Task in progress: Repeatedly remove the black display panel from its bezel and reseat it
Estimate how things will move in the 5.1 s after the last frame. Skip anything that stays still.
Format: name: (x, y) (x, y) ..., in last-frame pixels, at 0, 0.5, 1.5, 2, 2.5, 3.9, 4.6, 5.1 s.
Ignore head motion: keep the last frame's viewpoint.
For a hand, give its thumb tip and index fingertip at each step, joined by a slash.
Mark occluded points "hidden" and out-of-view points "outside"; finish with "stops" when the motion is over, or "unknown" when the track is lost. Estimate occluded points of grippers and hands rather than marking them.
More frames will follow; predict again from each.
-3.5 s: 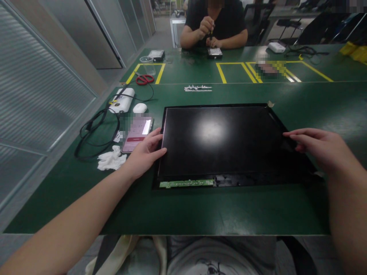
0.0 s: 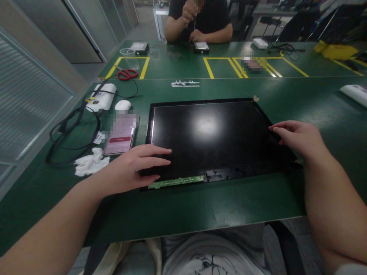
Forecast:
left hand: (158, 170)/(170, 165) (159, 172)/(170, 164) (156, 154)/(163, 146) (157, 155)/(164, 146) (157, 153)/(159, 140) (150, 144)/(146, 128) (149, 143)/(141, 130) (151, 141)/(141, 133)

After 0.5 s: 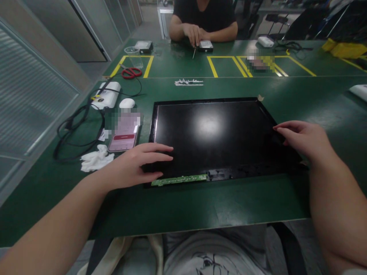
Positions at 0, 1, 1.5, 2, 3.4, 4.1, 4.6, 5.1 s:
left hand: (161, 170)/(173, 162) (159, 153)/(166, 144) (160, 153)/(167, 144) (160, 151)/(162, 139) (154, 142)/(150, 126) (152, 141)/(145, 128) (154, 139)/(145, 131) (156, 139)/(145, 129)

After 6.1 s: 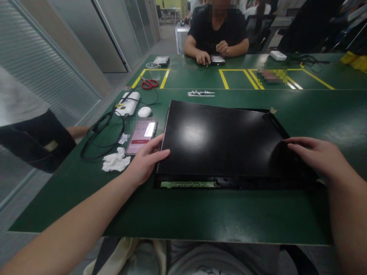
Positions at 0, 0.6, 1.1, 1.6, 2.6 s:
black display panel: (227, 139) (227, 139) (230, 135) (231, 136) (242, 134)
left hand: (174, 153)/(176, 135) (172, 151)/(174, 135) (171, 154)/(171, 131) (171, 152)/(175, 131) (166, 142)/(176, 137)

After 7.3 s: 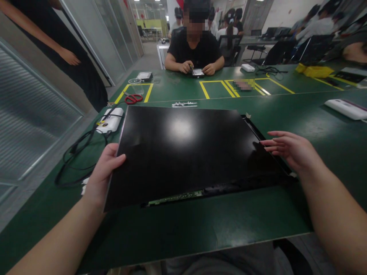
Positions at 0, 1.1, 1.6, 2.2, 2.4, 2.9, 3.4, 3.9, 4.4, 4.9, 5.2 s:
black display panel: (192, 152) (204, 152) (206, 155) (207, 151) (208, 151) (210, 150) stops
left hand: (130, 155)/(121, 148) (152, 158)/(141, 149) (150, 158)/(145, 151) (150, 161)/(149, 148) (149, 159)/(150, 146) (157, 159)/(154, 145) (153, 158)/(156, 143) (154, 161)/(154, 146) (155, 161)/(154, 147) (154, 162)/(153, 144) (156, 162)/(151, 150)
right hand: (272, 142)/(270, 134) (273, 142)/(271, 139) (275, 141)/(273, 138) (274, 143)/(272, 139) (274, 142)/(271, 139) (275, 142)/(272, 139) (276, 141)/(274, 139) (274, 143)/(271, 140) (274, 142)/(270, 140) (268, 144)/(266, 143) (267, 145)/(265, 145)

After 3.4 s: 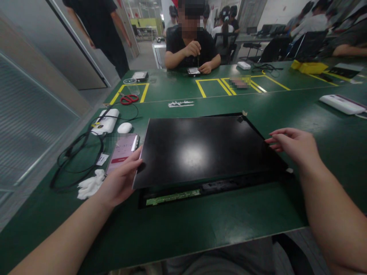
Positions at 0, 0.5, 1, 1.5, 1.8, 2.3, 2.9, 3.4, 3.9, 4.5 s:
left hand: (149, 159)/(153, 143) (151, 162)/(150, 147) (152, 161)/(150, 148) (150, 163)/(149, 144) (152, 163)/(148, 151) (153, 163)/(150, 149) (153, 162)/(150, 147) stops
right hand: (272, 138)/(270, 136) (271, 139)/(267, 137) (270, 139)/(267, 137) (264, 141)/(263, 140) (264, 142)/(262, 142) stops

